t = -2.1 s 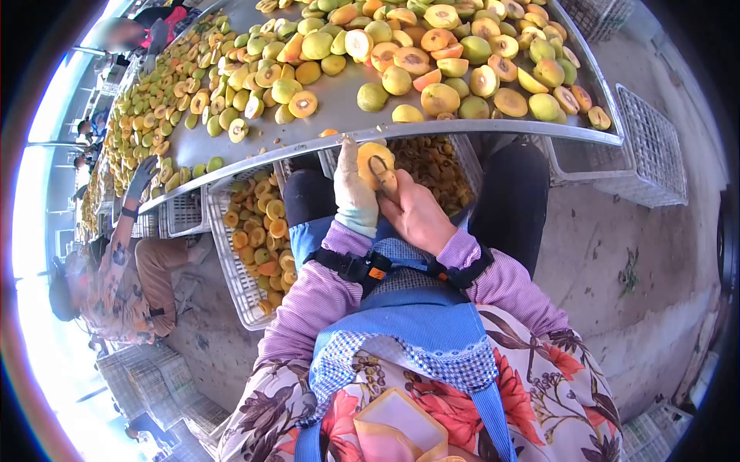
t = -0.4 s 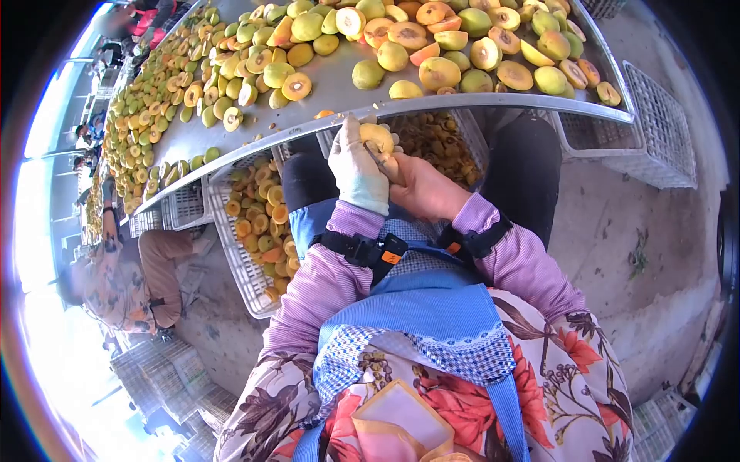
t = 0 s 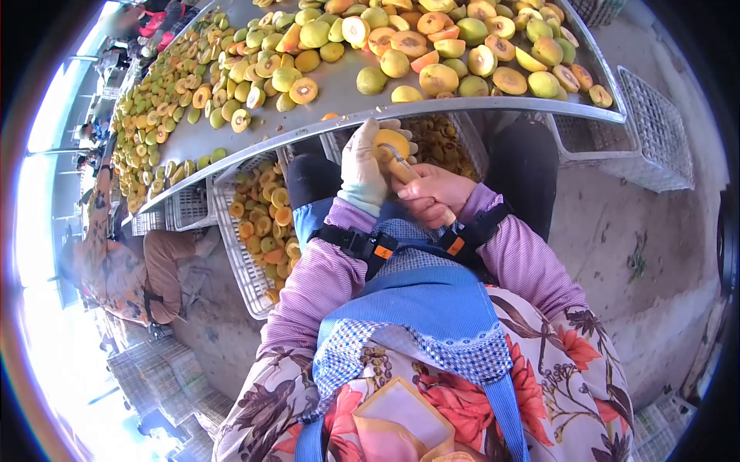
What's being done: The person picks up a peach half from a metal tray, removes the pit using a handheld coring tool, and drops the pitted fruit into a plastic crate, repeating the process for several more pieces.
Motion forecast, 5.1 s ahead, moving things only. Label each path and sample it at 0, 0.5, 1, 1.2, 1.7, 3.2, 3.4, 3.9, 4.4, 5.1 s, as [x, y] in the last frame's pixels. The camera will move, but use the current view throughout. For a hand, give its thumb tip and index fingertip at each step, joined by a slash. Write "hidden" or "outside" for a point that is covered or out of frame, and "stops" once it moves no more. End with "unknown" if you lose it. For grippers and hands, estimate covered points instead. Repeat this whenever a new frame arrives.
wooden-handled coring tool: [402, 171] [400, 176] [398, 148] [395, 142] [391, 169] [384, 161] [384, 164] [387, 168] [394, 168] [392, 187]
yellow-orange peach half: [303, 90] [303, 90] [325, 79] [346, 120] [364, 150] [373, 143] [372, 144] [377, 144] [381, 140] [384, 166]
left hand: [365, 119]/[393, 126] [261, 134]/[250, 129] [322, 79]/[320, 79] [338, 112]/[345, 103] [338, 138]/[357, 130] [351, 128]/[361, 124] [347, 126]/[365, 126] [357, 126]/[374, 129] [365, 129]/[377, 126] [372, 137]/[390, 151]
right hand: [403, 193]/[409, 191] [399, 193]/[408, 185] [386, 164]/[393, 166] [383, 156]/[388, 161] [383, 187]/[395, 175] [380, 182]/[377, 176] [381, 181]/[380, 177] [385, 190]/[383, 189] [390, 193]/[382, 186] [389, 211]/[397, 212]

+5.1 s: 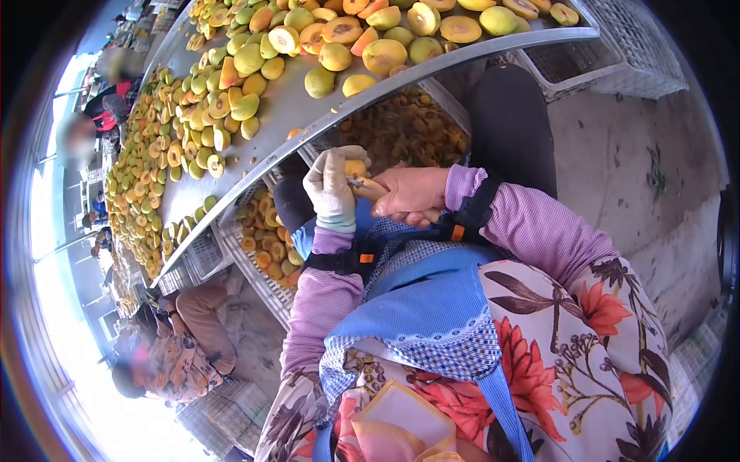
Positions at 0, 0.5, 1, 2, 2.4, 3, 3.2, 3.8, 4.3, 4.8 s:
wooden-handled coring tool: [370, 189] [376, 207] [377, 183] [356, 158] [362, 155] [357, 157] [359, 158] [372, 159] [352, 175] [353, 183]
yellow-orange peach half: [354, 171] [366, 186] [272, 192] hidden hidden hidden hidden hidden hidden hidden
pale green-yellow peach half: [319, 82] [319, 82] [319, 82] [327, 142] [340, 147] [336, 149] [338, 150] [341, 144] [329, 170] [334, 176]
left hand: [329, 147]/[355, 152] [353, 163]/[375, 174] [276, 176]/[267, 173] [293, 135]/[319, 117] [303, 137]/[331, 126] [307, 138]/[319, 131] [306, 141]/[323, 131] [317, 141]/[323, 122] [274, 168]/[319, 142] [274, 163]/[335, 154]
right hand: [374, 215]/[384, 213] [387, 227]/[396, 223] [392, 201]/[391, 197] [354, 183]/[365, 164] [364, 180]/[372, 160] [370, 178]/[375, 162] [368, 181]/[372, 164] [365, 183]/[365, 178] [363, 197]/[367, 176] [372, 200]/[371, 183]

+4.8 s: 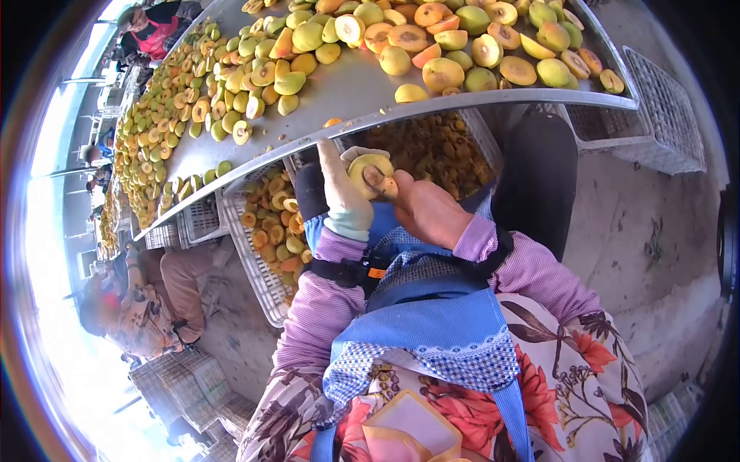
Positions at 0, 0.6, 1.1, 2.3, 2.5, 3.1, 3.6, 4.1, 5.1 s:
wooden-handled coring tool: [386, 186] [391, 185] [394, 182] [397, 193] [402, 195] [408, 200] [435, 191] [446, 143] [440, 144]
pale green-yellow peach half: [370, 174] [379, 170] [384, 169] [385, 171] [388, 173] [398, 173] [276, 190] hidden hidden
bunch of peach halves: [423, 54] [423, 54] [423, 54] [423, 54] [423, 54] [423, 54] [423, 54] [444, 42] [326, 83]
left hand: [316, 144]/[377, 154] [344, 140]/[384, 148] [373, 140]/[390, 151] [359, 142]/[388, 151] [366, 142]/[391, 154] [383, 138]/[405, 153] [268, 169]/[275, 165] [479, 51]/[473, 28] [404, 49]/[403, 41]
right hand: [400, 206]/[403, 190] [400, 211]/[398, 195] [401, 203]/[397, 193] [395, 223]/[400, 225] [398, 220]/[408, 223] [408, 217]/[419, 219] [428, 227]/[428, 216] [435, 159]/[445, 154] [432, 156]/[438, 161]

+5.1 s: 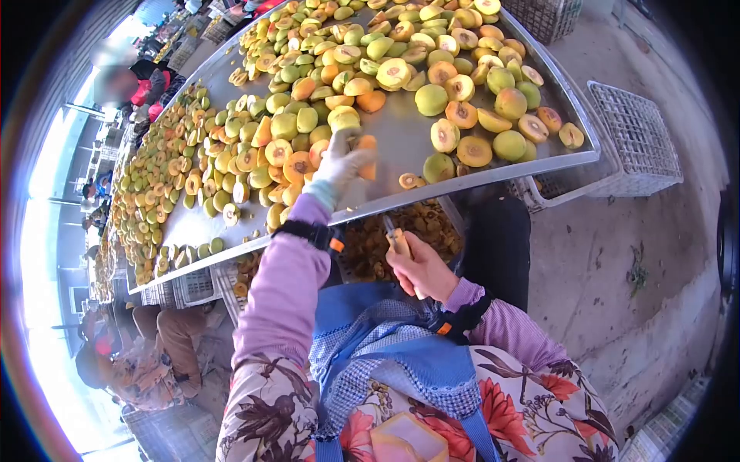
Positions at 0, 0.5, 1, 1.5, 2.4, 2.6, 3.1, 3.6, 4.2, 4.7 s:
wooden-handled coring tool: [398, 243] [378, 260] [381, 253] [367, 274] [363, 271] [366, 273] [375, 275] [382, 268] [391, 250] [386, 261]
large orange peach half: [365, 157] [355, 253] [340, 247] [340, 247] [351, 257] [357, 264] [363, 258] [362, 245] [363, 249] [365, 257]
left hand: [364, 152]/[365, 138] [323, 237]/[356, 228] [308, 236]/[330, 225] [305, 242]/[342, 228] [329, 241]/[349, 238] [347, 241]/[358, 241] [359, 245]/[366, 242] [343, 230]/[362, 228] [361, 243]/[362, 228] [356, 247]/[360, 235]
right hand: [390, 255]/[396, 257] [373, 277]/[388, 268] [374, 270]/[386, 263] [366, 291]/[376, 277] [372, 289]/[377, 273] [380, 291]/[381, 272] [381, 295]/[376, 280] [396, 289]/[400, 273] [394, 271]/[402, 255] [400, 277]/[404, 264]

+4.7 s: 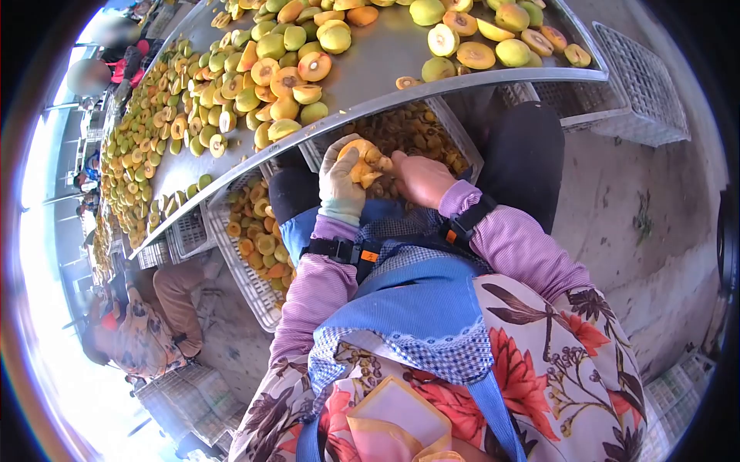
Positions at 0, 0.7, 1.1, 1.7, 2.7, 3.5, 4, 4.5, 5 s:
wooden-handled coring tool: [385, 165] [388, 169] [400, 162] [384, 156] [395, 182] [408, 167] [401, 174] [387, 173] [378, 117]
large orange peach half: [361, 161] [369, 159] [336, 137] [352, 142] [338, 135] [283, 307] hidden hidden hidden
small orange peach half: hidden hidden hidden hidden hidden hidden hidden [271, 109] [347, 135]
left hand: [351, 149]/[354, 137] [371, 150]/[368, 135] [325, 130]/[325, 116] [356, 142]/[343, 132] [336, 135]/[326, 113] [284, 305]/[278, 303] [234, 245]/[229, 241] [277, 109]/[271, 100] [341, 156]/[338, 116]
right hand: [401, 183]/[404, 169] [407, 178]/[406, 169] [415, 173]/[415, 164] [403, 173]/[404, 161] [410, 183]/[408, 175] [404, 182]/[406, 169] [401, 191]/[402, 172] [388, 189]/[391, 169] [368, 126]/[366, 134]

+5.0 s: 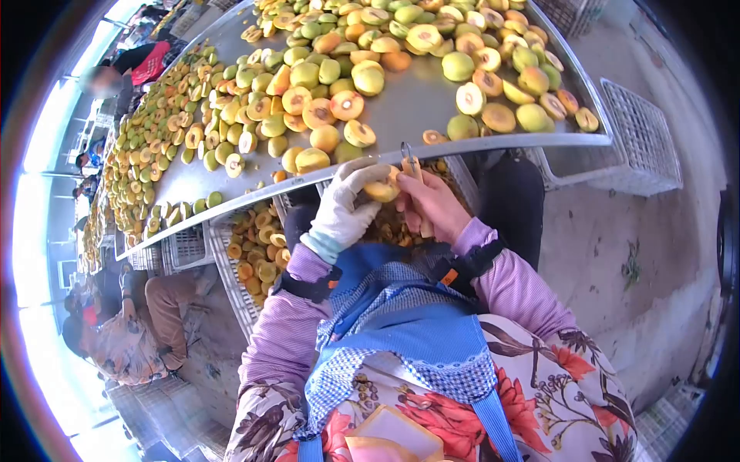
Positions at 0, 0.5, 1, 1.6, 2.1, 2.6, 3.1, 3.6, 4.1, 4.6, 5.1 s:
wooden-handled coring tool: [412, 171] [383, 215] [379, 216] [379, 210] [379, 210] [378, 219] [390, 231] [391, 252] [403, 217] [394, 197] [388, 207]
small orange peach half: [382, 185] [358, 200] [363, 203] [363, 197] [365, 197] [368, 199] [378, 211] [382, 216] hidden hidden hidden
yellow peach half: [312, 161] [312, 161] [312, 161] [312, 161] [312, 161] [312, 161] [312, 161] [312, 161] [312, 161] [314, 161] [356, 209]
left hand: [372, 204]/[377, 166] [326, 189]/[355, 176] [332, 187]/[358, 181] [334, 183]/[359, 177] [338, 183]/[361, 176] [346, 186]/[364, 181] [368, 188]/[383, 194] [357, 184]/[387, 192] [268, 190]/[256, 178] [316, 149]/[313, 152] [317, 206]/[349, 187]
right hand: [402, 179]/[398, 186] [381, 234]/[393, 219] [383, 237]/[390, 219] [387, 232]/[391, 217] [388, 230]/[395, 216] [383, 241]/[389, 226] [393, 254]/[389, 250] [401, 266]/[403, 267] [398, 237]/[409, 228] [383, 210]/[386, 210] [374, 219]/[378, 219]

